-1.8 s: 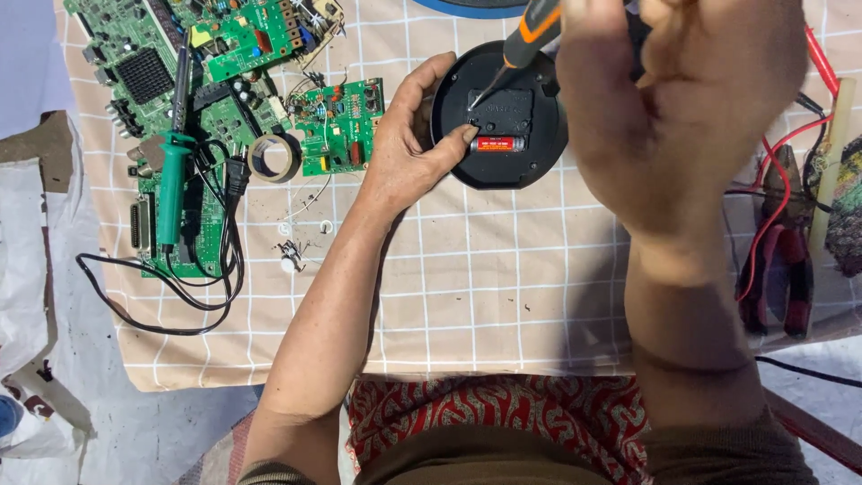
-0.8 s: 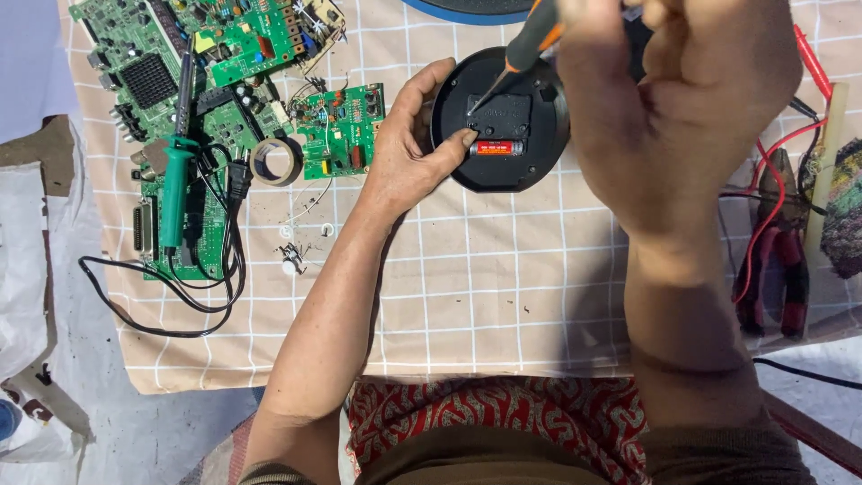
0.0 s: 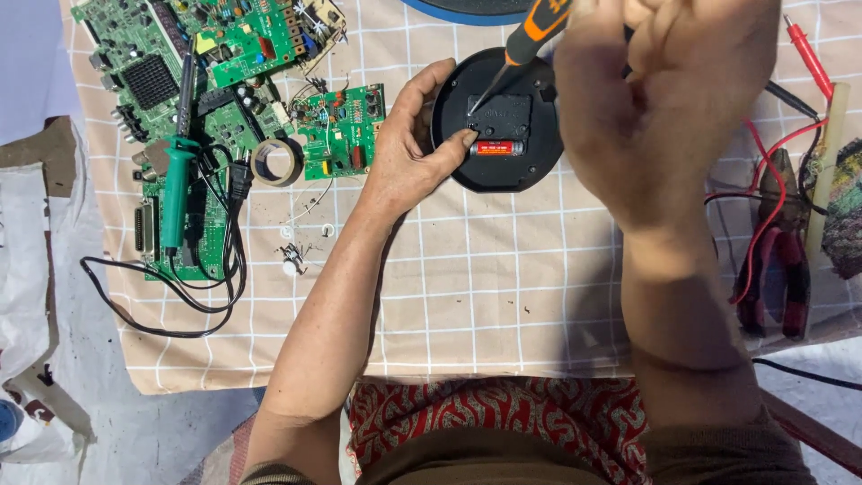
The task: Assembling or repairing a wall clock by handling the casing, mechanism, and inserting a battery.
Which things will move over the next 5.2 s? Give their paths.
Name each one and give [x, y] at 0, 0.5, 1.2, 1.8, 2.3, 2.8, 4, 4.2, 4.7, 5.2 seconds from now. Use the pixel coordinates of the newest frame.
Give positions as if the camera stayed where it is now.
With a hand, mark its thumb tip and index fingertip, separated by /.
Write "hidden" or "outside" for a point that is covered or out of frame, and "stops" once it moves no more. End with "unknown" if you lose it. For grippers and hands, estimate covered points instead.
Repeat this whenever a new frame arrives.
orange and dark grey screwdriver: [524, 43] [511, 57] [506, 58] [529, 45] [513, 45] [501, 87] [515, 70] [521, 56] [566, 35] [529, 49]
right hand: outside/[651, 44] outside/[626, 26] outside/[597, 40] [609, 8]/[624, 57] outside/[624, 39] [511, 75]/[518, 63] [560, 18]/[603, 73] outside/[604, 67] outside/[664, 18] outside

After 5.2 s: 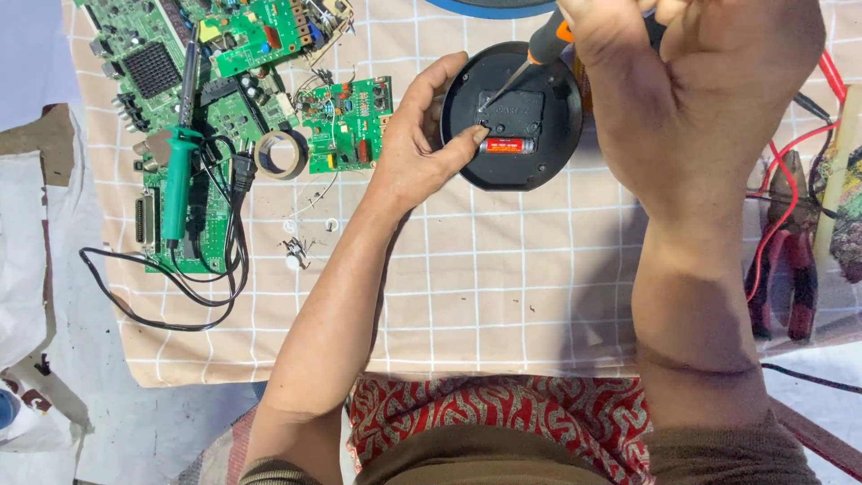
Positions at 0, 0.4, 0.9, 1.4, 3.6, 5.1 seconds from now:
right hand: outside outside outside/[699, 66] outside/[701, 94] unknown

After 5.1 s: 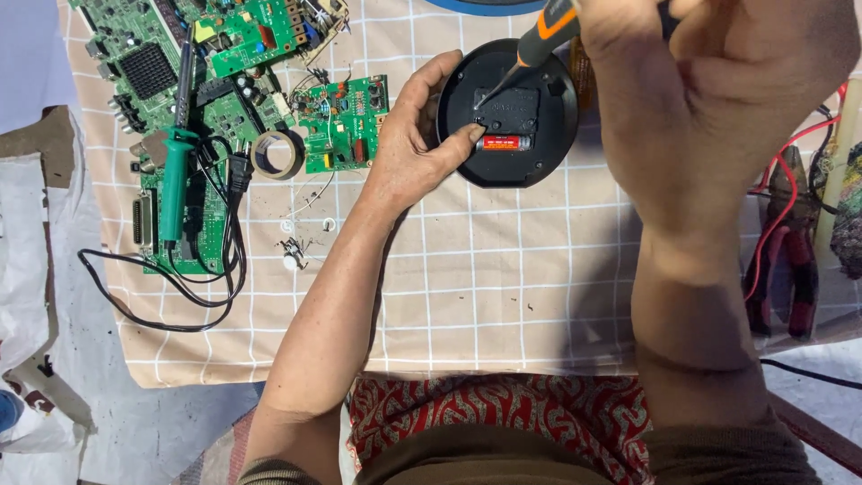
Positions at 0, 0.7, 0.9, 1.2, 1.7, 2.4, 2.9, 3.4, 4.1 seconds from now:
orange and dark grey screwdriver: [539, 42] [538, 42] [552, 26] [530, 34] [531, 30] [526, 30] [538, 26] [523, 38] [535, 28]
right hand: outside/[677, 11] outside/[661, 29] outside/[721, 40] outside/[677, 55] outside/[596, 45] outside/[633, 38] outside/[656, 52] outside/[640, 49] outside/[665, 44]

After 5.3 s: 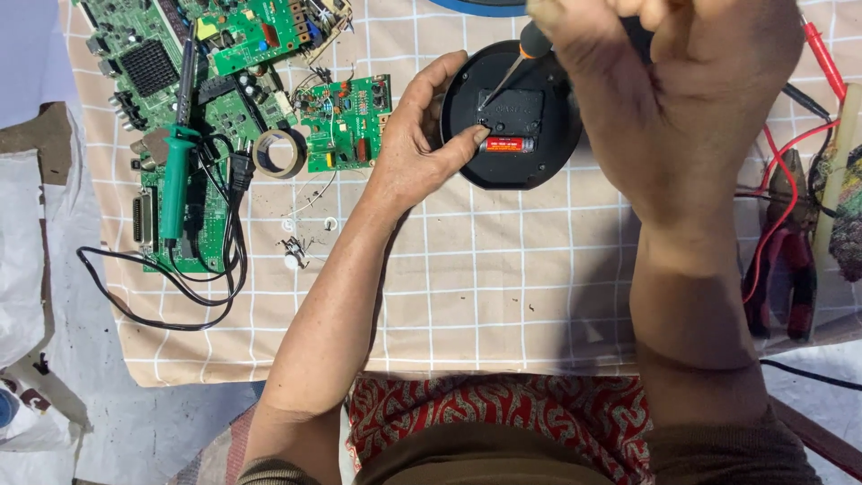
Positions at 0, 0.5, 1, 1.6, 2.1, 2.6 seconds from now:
right hand: outside/[637, 38] outside/[706, 86] [626, 0]/[709, 58] outside/[562, 62] outside/[645, 52] outside/[634, 81]

